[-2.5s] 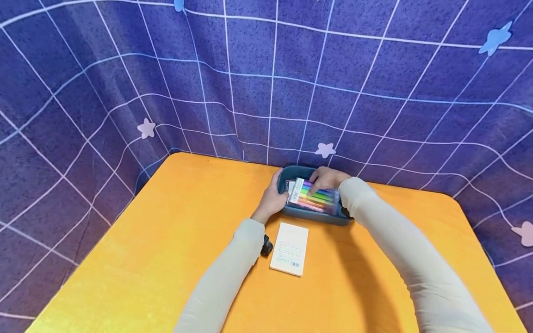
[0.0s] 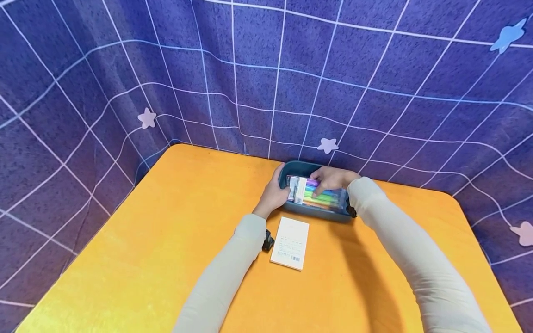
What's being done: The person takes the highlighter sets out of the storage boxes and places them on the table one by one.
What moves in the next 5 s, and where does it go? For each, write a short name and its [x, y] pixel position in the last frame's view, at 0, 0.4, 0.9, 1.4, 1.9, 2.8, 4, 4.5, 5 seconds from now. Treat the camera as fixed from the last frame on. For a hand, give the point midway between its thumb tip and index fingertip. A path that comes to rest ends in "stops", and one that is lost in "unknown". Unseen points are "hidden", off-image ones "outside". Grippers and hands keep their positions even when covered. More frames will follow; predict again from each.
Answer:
rainbow highlighter pack: [319, 194] [319, 195] [320, 194] [320, 194] [321, 193] [323, 192] [326, 189] [330, 189] [331, 187]
right hand: [308, 193] [306, 193] [306, 191] [308, 192] [310, 190] [311, 189] [313, 185] [317, 183] [319, 183]

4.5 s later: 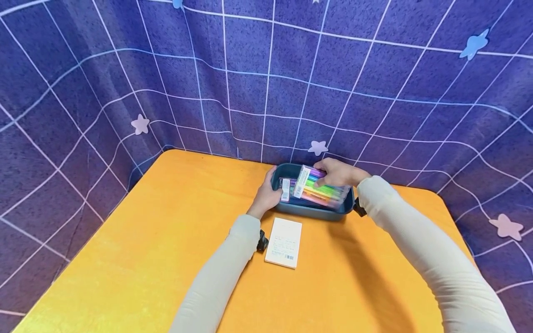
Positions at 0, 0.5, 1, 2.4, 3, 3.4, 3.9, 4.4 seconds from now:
rainbow highlighter pack: [321, 189] [321, 187] [320, 185] [323, 197] [326, 205] [336, 214] [343, 227] [342, 236]
right hand: [308, 183] [309, 183] [311, 181] [315, 193] [321, 200] [328, 206] [337, 214] [337, 222]

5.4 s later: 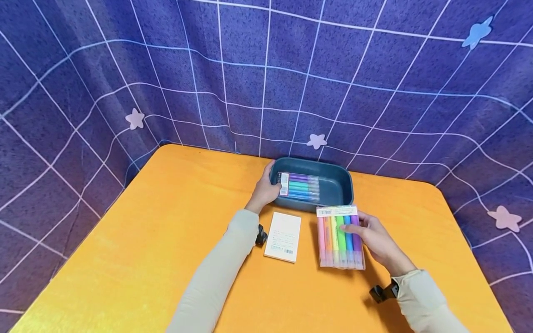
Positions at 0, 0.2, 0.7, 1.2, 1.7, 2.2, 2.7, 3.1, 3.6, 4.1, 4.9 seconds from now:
rainbow highlighter pack: [340, 238] [337, 239] [333, 240] [328, 242] [325, 242] [322, 244] stops
right hand: [335, 220] [334, 221] [329, 223] [325, 225] [323, 225] [321, 227] [320, 227] [319, 228] [320, 229] [323, 231] [332, 231]

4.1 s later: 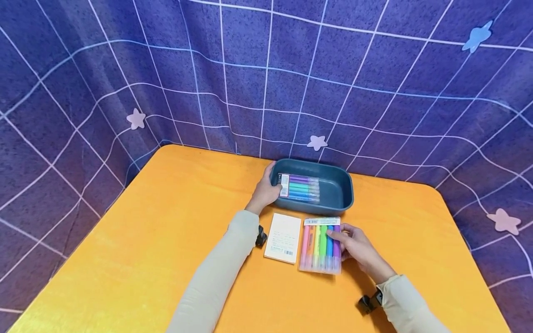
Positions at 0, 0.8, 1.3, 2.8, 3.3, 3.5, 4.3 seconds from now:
right hand: [323, 232] [332, 233] [334, 231] [331, 222] [332, 207] [332, 200] [318, 177]

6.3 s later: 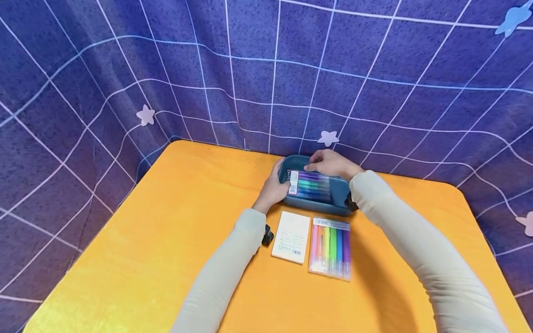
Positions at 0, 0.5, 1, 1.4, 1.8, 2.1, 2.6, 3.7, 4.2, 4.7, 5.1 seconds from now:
right hand: [302, 165] [302, 165] [300, 167] [299, 169] [298, 174] [297, 175] [296, 179] [300, 184] [299, 185] [300, 185] [303, 182]

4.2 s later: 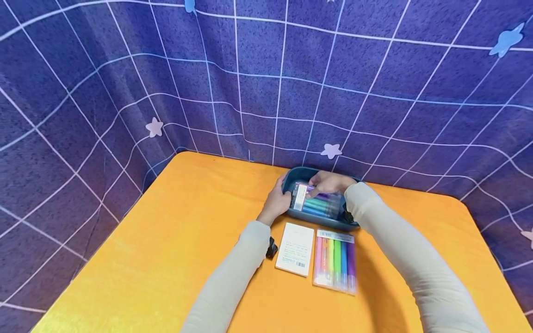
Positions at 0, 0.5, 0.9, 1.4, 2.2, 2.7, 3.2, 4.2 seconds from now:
blue, green and purple highlighter pack: [316, 202] [317, 200] [319, 199] [322, 197] [323, 198] [325, 198] [327, 196] [333, 193]
right hand: [302, 195] [304, 195] [306, 192] [310, 190] [311, 191] [312, 192] [314, 189] [322, 184]

